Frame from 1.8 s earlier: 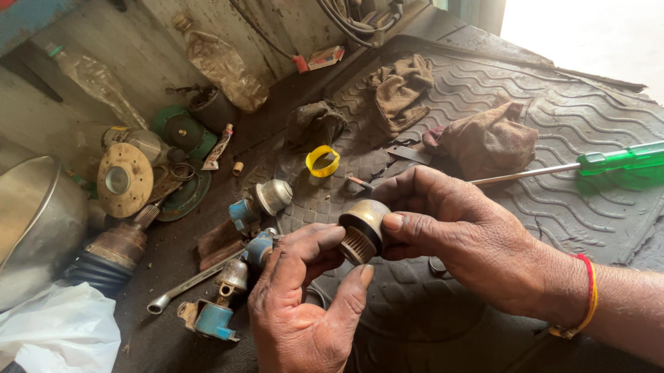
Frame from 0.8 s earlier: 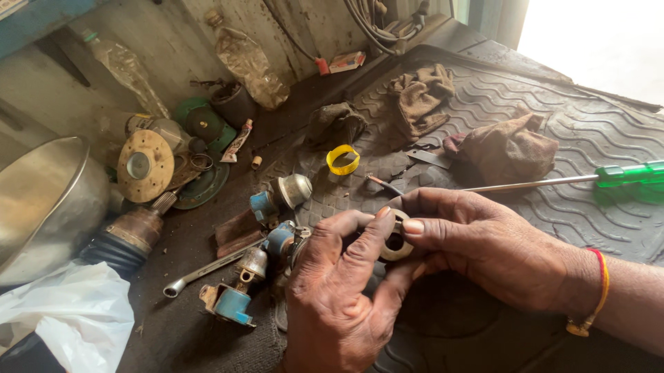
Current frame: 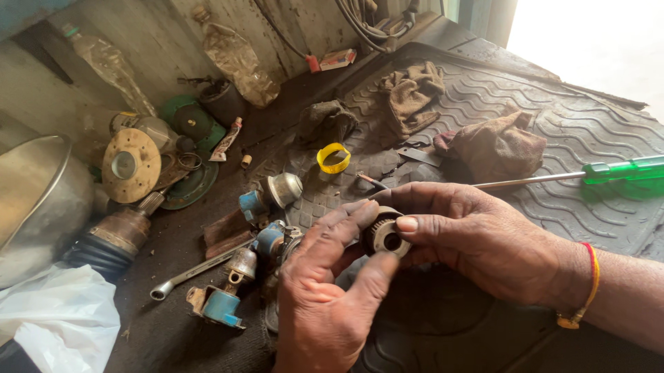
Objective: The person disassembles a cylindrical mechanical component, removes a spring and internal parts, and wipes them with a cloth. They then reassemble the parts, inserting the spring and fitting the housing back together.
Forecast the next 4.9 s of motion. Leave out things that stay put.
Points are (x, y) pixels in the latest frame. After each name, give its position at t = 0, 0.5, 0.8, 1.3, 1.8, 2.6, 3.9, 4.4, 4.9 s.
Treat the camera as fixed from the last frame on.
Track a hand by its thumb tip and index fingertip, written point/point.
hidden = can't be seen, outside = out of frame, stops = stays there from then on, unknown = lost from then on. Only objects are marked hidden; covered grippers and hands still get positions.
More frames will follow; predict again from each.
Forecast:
domed metal filter cup: (382, 225) (374, 235) (373, 237) (383, 238) (383, 230) (385, 238) (360, 204) (361, 207) (354, 207)
small pleated filter cartridge: (389, 238) (376, 248) (372, 247) (383, 252) (382, 230) (383, 238) hidden hidden hidden
left hand: (389, 257)/(374, 207) (374, 244)/(366, 218) (375, 238)/(365, 226) (378, 250)/(370, 228) (377, 256)/(370, 206) (378, 258)/(372, 214) (365, 220)/(352, 185) (366, 225)/(365, 193) (342, 217)/(365, 204)
right hand: (405, 221)/(369, 206) (392, 234)/(363, 222) (387, 237)/(365, 219) (394, 246)/(370, 202) (400, 217)/(380, 205) (401, 223)/(375, 210) (393, 227)/(391, 219) (392, 220)/(394, 222) (385, 231)/(387, 196)

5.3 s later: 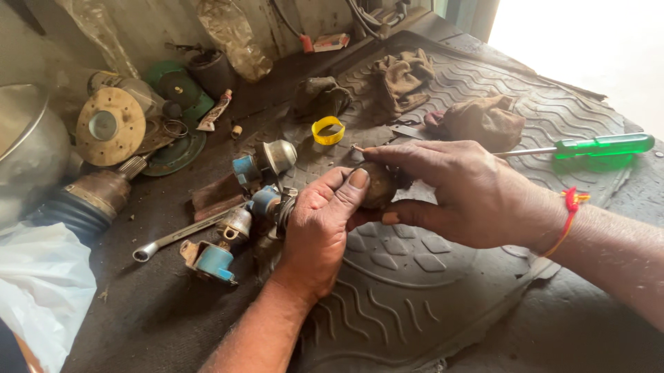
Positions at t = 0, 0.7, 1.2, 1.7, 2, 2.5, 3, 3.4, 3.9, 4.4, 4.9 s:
domed metal filter cup: (376, 183) (375, 170) (384, 178) (399, 197) (385, 175) (392, 193) (394, 202) (384, 196) stops
left hand: (359, 173)/(385, 178) (369, 177)/(377, 167) (383, 188)/(380, 168) (405, 208)/(401, 188) (392, 183)/(396, 160) (386, 200)/(392, 175) (387, 196)/(386, 179) (376, 184)/(377, 175) (368, 176)/(373, 176) (371, 184)/(376, 176) (376, 183)/(379, 174)
right hand: (392, 218)/(371, 151) (385, 194)/(392, 165) (398, 216)/(399, 163) (403, 235)/(400, 182) (399, 204)/(399, 170) (420, 184)/(400, 164) (409, 194)/(404, 185) (406, 198)/(391, 170) (398, 225)/(384, 189) (398, 230)/(382, 186) (394, 224)/(381, 184)

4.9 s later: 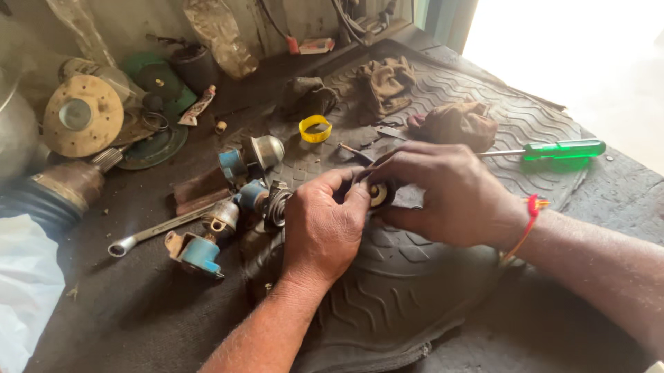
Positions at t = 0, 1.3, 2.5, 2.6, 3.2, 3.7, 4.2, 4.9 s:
domed metal filter cup: (375, 191) (417, 143) stops
small pleated filter cartridge: (376, 193) (417, 143) stops
blue valve body with round grooved metal face: (266, 202) (277, 210) (390, 224) (392, 225) (394, 219) (391, 216) stops
small coil spring: (415, 219) (415, 219) hidden hidden hidden hidden hidden (394, 213)
left hand: (366, 180)/(367, 172) (250, 224)/(285, 170) (407, 247)/(389, 200) (411, 246)/(390, 202) (410, 235)/(387, 196) (404, 235)/(383, 196) (408, 233)/(382, 187) (409, 230)/(387, 188)
right hand: (382, 219)/(372, 181) (438, 147)/(435, 133) (425, 227)/(404, 212) (426, 227)/(407, 213) (424, 215)/(407, 195) (412, 211)/(407, 200) (407, 201)/(396, 187) (444, 238)/(433, 214)

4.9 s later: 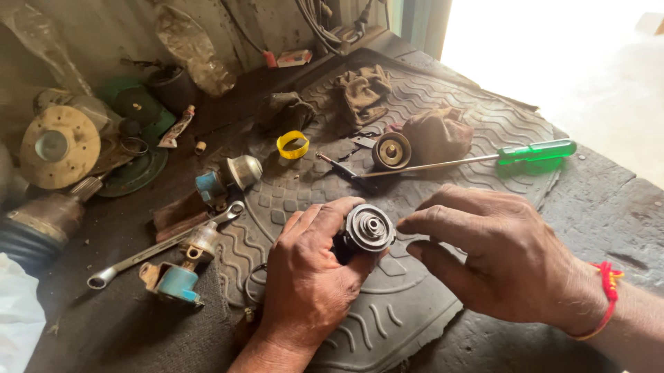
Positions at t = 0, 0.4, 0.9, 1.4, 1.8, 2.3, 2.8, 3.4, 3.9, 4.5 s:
left hand: (386, 244)/(362, 203) (387, 241)/(364, 197) (386, 243)/(364, 198) (381, 246)/(361, 194) (377, 246)/(361, 192) (365, 230)/(348, 192) (362, 230)/(349, 193) (364, 229)/(343, 198) (369, 229)/(354, 195) (364, 232)/(350, 192)
right hand: (421, 251)/(408, 228) (414, 259)/(390, 227) (411, 266)/(387, 226) (411, 270)/(373, 229) (412, 280)/(368, 229) (412, 273)/(390, 190) (414, 225)/(390, 187) (394, 221)/(379, 214) (389, 223)/(375, 215) (387, 226)/(379, 217)

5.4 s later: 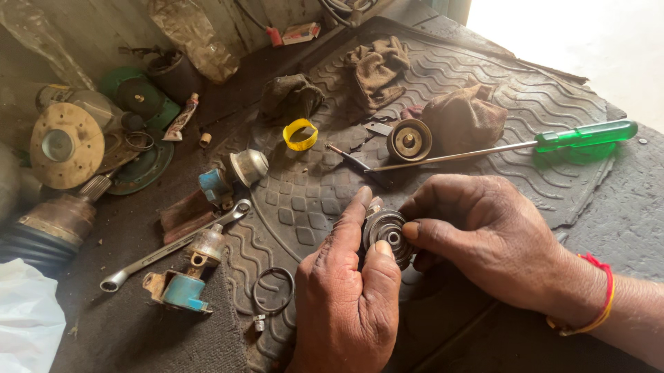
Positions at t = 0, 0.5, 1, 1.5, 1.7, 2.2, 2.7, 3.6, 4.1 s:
blue valve body with round grooved metal face: (388, 237) (390, 236) (396, 239) (399, 240) (398, 242) (393, 239) (391, 236) (388, 232) (383, 217)
small coil spring: (392, 237) (395, 235) (401, 239) (399, 238) (398, 238) (397, 238) (396, 236) (392, 231) (386, 216)
left hand: (377, 245)/(362, 190) (383, 248)/(361, 191) (385, 248)/(369, 192) (391, 248)/(377, 193) (394, 251)/(378, 192) (382, 244)/(369, 193) (381, 241)/(366, 187) (379, 240)/(363, 189) (370, 219)/(363, 196)
right hand: (409, 231)/(405, 226) (410, 233)/(401, 225) (411, 227)/(408, 227) (410, 224)/(409, 233) (409, 227)/(410, 234) (414, 219)/(396, 222) (412, 237)/(395, 222) (412, 226)/(398, 208) (406, 214)/(390, 205)

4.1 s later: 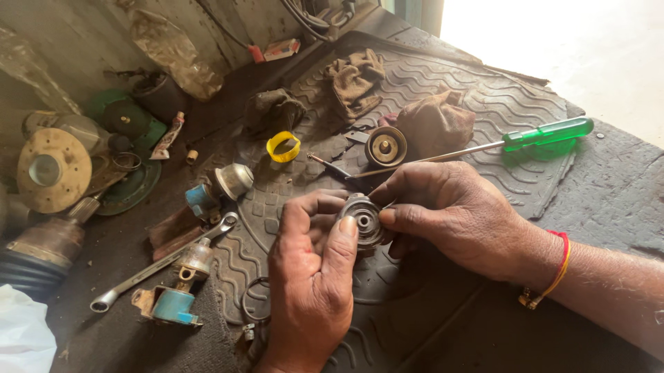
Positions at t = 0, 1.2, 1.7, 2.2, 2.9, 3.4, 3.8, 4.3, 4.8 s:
blue valve body with round grooved metal face: (362, 221) (346, 220) (347, 223) (347, 220) (350, 222) (350, 225) (348, 228) (345, 233) (359, 232)
small coil spring: (364, 220) (338, 215) hidden hidden hidden hidden hidden (342, 234) (360, 231)
left hand: (348, 223)/(341, 202) (329, 227)/(330, 204) (334, 229)/(333, 207) (338, 228)/(338, 207) (346, 227)/(343, 214) (350, 223)/(340, 216) (345, 218)/(330, 227) (341, 211)/(324, 213) (345, 219)/(346, 214)
right hand: (383, 217)/(369, 209) (375, 228)/(353, 198) (371, 231)/(353, 203) (366, 236)/(344, 207) (369, 252)/(352, 201) (369, 258)/(354, 202) (371, 249)/(354, 205) (376, 237)/(351, 213) (379, 222)/(352, 197)

